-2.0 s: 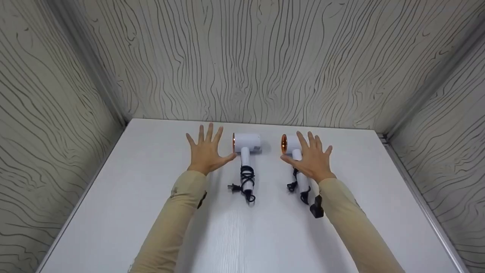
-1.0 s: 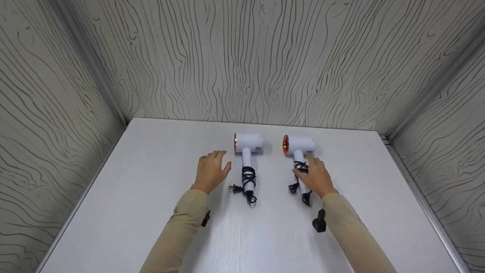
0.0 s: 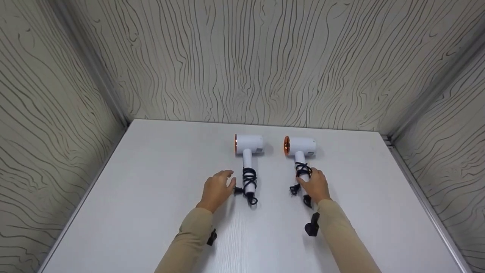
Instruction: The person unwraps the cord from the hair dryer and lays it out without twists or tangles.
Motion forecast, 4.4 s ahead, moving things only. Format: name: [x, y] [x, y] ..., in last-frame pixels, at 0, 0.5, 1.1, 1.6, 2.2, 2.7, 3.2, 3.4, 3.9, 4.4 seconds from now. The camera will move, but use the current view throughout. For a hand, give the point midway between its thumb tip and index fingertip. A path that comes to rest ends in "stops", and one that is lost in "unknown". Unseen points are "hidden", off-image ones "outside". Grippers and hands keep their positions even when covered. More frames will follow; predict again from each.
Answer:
white hair dryer with black cord: [300, 156] [300, 157] [301, 157] [298, 157] [296, 153] [293, 151] [287, 154] [286, 155] [280, 159] [275, 163]

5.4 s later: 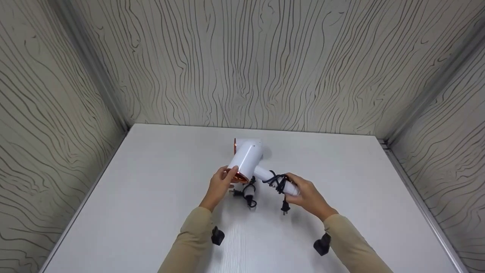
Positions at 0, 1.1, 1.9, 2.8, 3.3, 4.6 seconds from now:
white hair dryer with black cord: [261, 174] [257, 180] [255, 180] [256, 186] [255, 182] [242, 165]
left hand: [241, 173] [242, 181] [238, 180] [240, 183] [239, 186] [228, 176]
right hand: [292, 192] [285, 192] [289, 199] [297, 188] [304, 177] [299, 196]

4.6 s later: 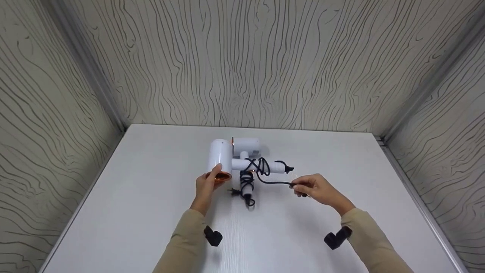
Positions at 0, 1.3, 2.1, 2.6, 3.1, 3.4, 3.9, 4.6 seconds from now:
white hair dryer with black cord: [240, 164] [235, 160] [229, 158] [232, 159] [236, 161] [239, 162] [241, 164] [243, 164]
left hand: [226, 175] [219, 171] [211, 168] [215, 169] [220, 170] [222, 171] [225, 172] [227, 174]
right hand: [297, 194] [299, 209] [310, 198] [320, 195] [318, 196] [317, 196] [315, 196] [312, 192]

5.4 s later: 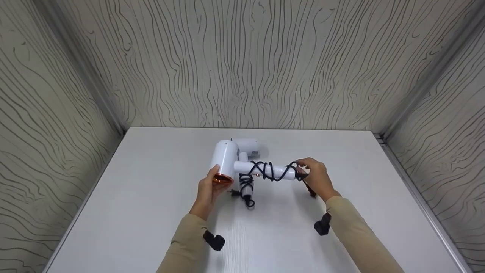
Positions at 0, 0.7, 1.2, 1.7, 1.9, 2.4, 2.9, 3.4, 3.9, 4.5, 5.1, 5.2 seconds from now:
right hand: [302, 172] [306, 170] [308, 169] [310, 168] [313, 169] [317, 177] [314, 187] [308, 194] [303, 201] [309, 200] stops

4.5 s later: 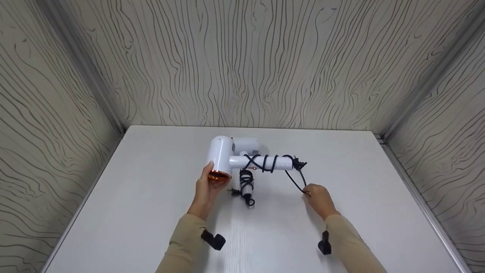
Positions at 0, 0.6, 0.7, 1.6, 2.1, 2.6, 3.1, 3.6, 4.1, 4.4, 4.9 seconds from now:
white hair dryer with black cord: [239, 162] [243, 165] [243, 165] [245, 166] [245, 166] [248, 167] [244, 167] stops
left hand: [220, 170] [226, 174] [226, 175] [229, 175] [228, 175] [231, 177] [228, 176] [227, 177] stops
right hand: [309, 199] [309, 201] [309, 200] [298, 194] [290, 184] unknown

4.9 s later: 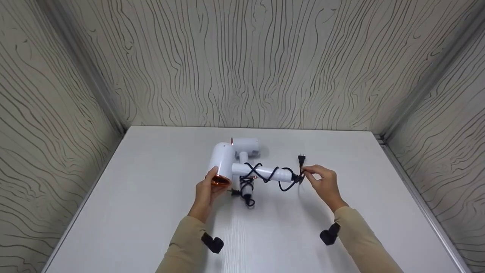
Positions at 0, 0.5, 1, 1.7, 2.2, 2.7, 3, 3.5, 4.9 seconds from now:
right hand: [309, 177] [311, 182] [312, 189] [316, 200] [320, 205] [322, 206] [321, 208] [321, 207] [301, 194]

